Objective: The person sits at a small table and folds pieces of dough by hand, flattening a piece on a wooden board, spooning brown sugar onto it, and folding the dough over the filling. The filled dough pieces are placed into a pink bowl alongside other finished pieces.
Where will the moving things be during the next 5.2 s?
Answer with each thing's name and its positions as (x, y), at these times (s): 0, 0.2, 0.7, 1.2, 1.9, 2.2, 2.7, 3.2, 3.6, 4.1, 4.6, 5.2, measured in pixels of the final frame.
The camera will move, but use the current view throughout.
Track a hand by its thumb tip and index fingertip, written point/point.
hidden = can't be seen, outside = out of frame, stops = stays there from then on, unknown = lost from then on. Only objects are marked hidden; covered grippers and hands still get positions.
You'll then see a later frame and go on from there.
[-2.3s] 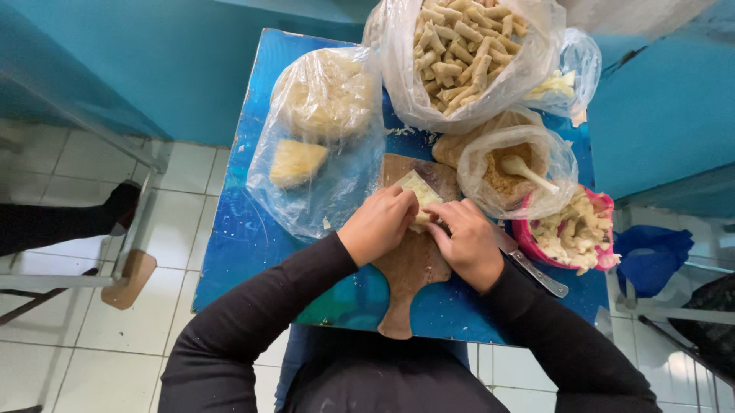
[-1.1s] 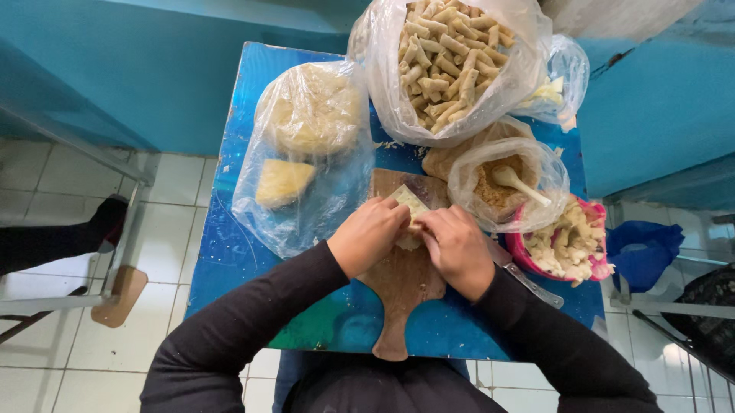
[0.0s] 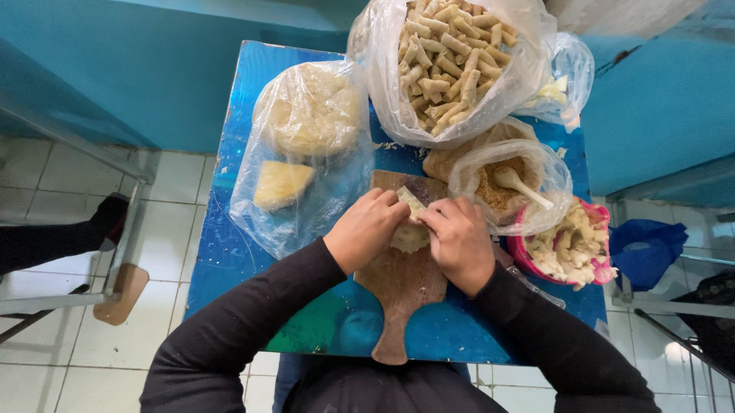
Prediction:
thin pale dough wrapper: (412, 208) (410, 201) (457, 155) hidden hidden hidden hidden hidden hidden hidden hidden hidden
thin pale dough wrapper: (410, 237) (410, 237) (410, 237) (410, 237) (410, 237) (410, 237) (410, 237) (410, 237) (410, 237) (410, 237) (407, 224) (410, 222)
white plastic spoon: (519, 186) (519, 186) (519, 186) (519, 186) (514, 169) (512, 172) (530, 175) (426, 223) (496, 195) (498, 205) (499, 215) (499, 215)
left hand: (396, 225)/(400, 219) (394, 220)/(402, 212) (397, 217)/(400, 200) (400, 217)/(399, 206) (399, 214)/(390, 208) (399, 217)/(390, 207) (397, 219)/(387, 213) (388, 222)/(378, 210) (387, 221)/(381, 214) (389, 222)/(385, 215) (388, 225)/(386, 218) (398, 224)/(397, 219)
right hand: (426, 226)/(417, 217) (430, 232)/(414, 214) (472, 177)/(475, 167) (512, 152)/(522, 139) (534, 173)/(534, 164) (533, 169)/(532, 167) (570, 169)/(562, 172) (460, 239)/(453, 226) (528, 226)/(524, 218) (450, 222)/(452, 204) (428, 239)/(433, 237) (425, 235)/(428, 216)

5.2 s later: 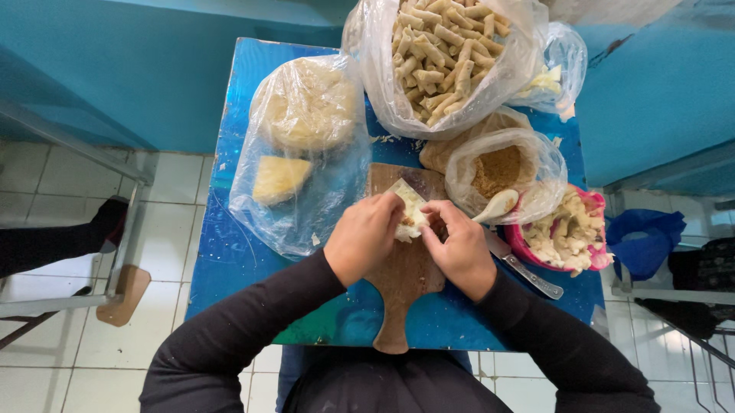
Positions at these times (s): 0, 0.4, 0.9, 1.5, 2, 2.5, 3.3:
thin pale dough wrapper: (408, 211) (405, 212) (406, 211) (408, 210) (407, 204) (407, 199) (409, 195)
left hand: (397, 218)/(395, 213) (386, 218)/(387, 213) (393, 226)/(395, 214) (400, 224)/(406, 210) (388, 231)/(402, 223) (402, 218)/(401, 213) (399, 209)/(399, 209)
right hand: (423, 228)/(426, 209) (422, 230)/(422, 208) (421, 230)/(422, 208) (426, 224)/(422, 198) (415, 236)/(412, 220) (415, 215)/(421, 217) (416, 212)/(419, 209)

